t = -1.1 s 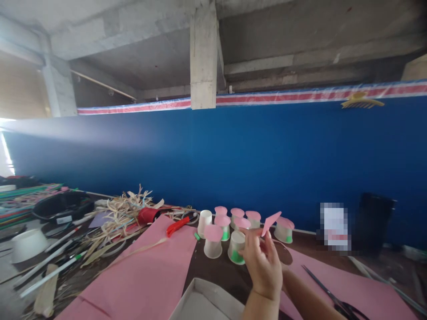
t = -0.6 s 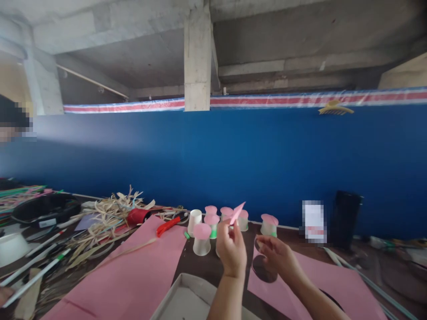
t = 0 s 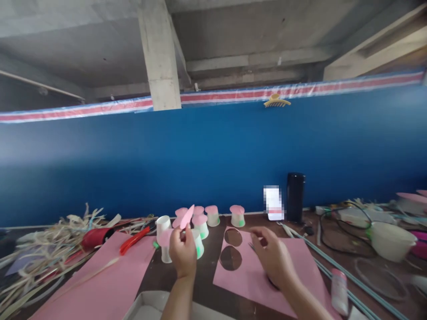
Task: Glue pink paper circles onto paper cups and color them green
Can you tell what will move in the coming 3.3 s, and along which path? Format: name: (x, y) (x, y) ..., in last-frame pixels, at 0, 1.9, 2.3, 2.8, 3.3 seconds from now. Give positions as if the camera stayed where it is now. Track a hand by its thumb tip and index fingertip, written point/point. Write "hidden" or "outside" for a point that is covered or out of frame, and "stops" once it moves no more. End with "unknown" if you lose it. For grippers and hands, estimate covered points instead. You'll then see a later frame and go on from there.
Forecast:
pink paper circle: (187, 217) (237, 253) stops
white and green paper cup: (197, 244) (193, 241) (232, 242) (251, 264) (256, 270)
clear glue bottle with pink end: (339, 291) (338, 297) (313, 251) (332, 236) (286, 240)
left hand: (189, 226)/(187, 230) (199, 243)/(180, 231) (237, 247)/(219, 220) (257, 279)/(243, 238) (262, 286)/(252, 249)
right hand: (256, 236)/(253, 234) (326, 276)/(324, 256) (308, 244)/(307, 239) (323, 238)/(326, 236) (283, 242)/(281, 237)

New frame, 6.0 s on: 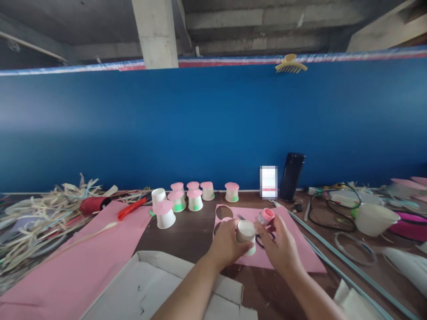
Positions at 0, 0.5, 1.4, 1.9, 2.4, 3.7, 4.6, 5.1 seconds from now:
clear glue bottle with pink end: (264, 219) (263, 218) (271, 219) (272, 219) (272, 218) (260, 210) (246, 214) (244, 215)
right hand: (258, 223)/(261, 222) (257, 223)/(258, 221) (264, 222)/(266, 222) (266, 220)/(267, 219) (265, 220)/(267, 222) (254, 216)/(257, 221) (244, 217)/(241, 217) (245, 221)/(243, 224)

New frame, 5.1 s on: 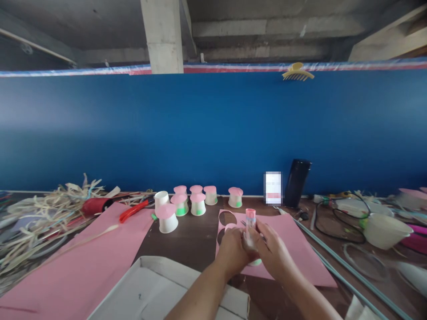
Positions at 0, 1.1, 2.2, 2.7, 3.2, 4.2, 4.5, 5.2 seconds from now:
clear glue bottle with pink end: (250, 223) (251, 227) (257, 226) (253, 225) (256, 222) (256, 222) (255, 223) (259, 219)
right hand: (252, 229)/(249, 232) (253, 231)/(247, 227) (258, 232)/(255, 223) (254, 231)/(250, 222) (256, 228)/(255, 219) (256, 227)/(256, 218) (254, 229)/(253, 223) (257, 224)/(255, 216)

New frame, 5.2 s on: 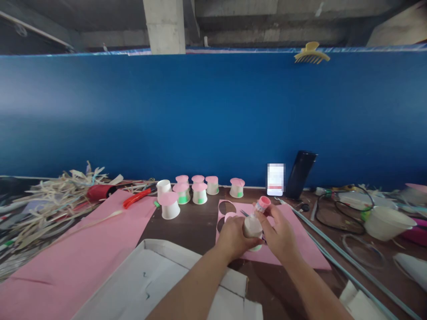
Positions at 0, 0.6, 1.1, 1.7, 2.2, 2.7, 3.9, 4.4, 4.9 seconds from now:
clear glue bottle with pink end: (261, 208) (267, 209) (263, 215) (271, 212) (267, 217) (253, 213) (260, 209) (254, 213) (265, 211)
right hand: (258, 212)/(257, 205) (265, 213)/(264, 216) (261, 221)/(260, 216) (266, 216)/(266, 217) (262, 221)/(264, 218) (251, 219)/(252, 213) (256, 215)/(256, 211) (253, 219)/(251, 216) (262, 215)/(261, 214)

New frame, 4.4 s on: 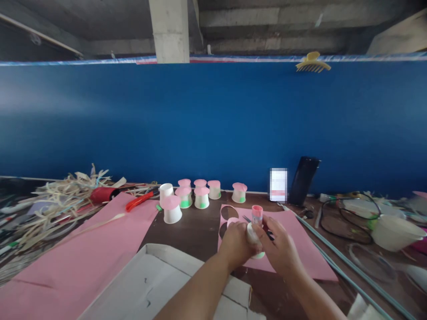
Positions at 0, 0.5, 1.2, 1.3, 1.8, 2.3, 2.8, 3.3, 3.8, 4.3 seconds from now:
clear glue bottle with pink end: (257, 219) (268, 217) (265, 221) (270, 220) (267, 220) (280, 217) (272, 219) (285, 218) (268, 220) (278, 217)
left hand: (258, 247)/(255, 240) (266, 250)/(251, 235) (264, 248)/(251, 235) (266, 249)/(251, 235) (261, 245)/(253, 232) (260, 244)/(254, 228) (266, 253)/(250, 227) (260, 245)/(249, 230) (257, 243)/(253, 232) (261, 246)/(251, 233)
right hand: (256, 225)/(254, 222) (265, 221)/(264, 220) (262, 227)/(264, 224) (264, 226)/(266, 225) (263, 227)/(264, 223) (275, 224)/(273, 213) (267, 225)/(267, 222) (277, 222)/(276, 220) (265, 227)/(263, 222) (272, 222)/(271, 220)

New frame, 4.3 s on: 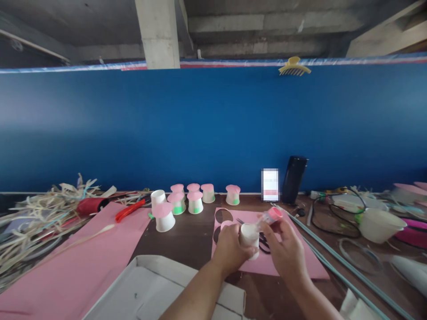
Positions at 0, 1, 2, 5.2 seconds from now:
clear glue bottle with pink end: (270, 218) (269, 213) (257, 213) (255, 219)
right hand: (263, 223)/(263, 221) (267, 217)/(263, 209) (256, 217)/(252, 210) (253, 220)/(254, 218)

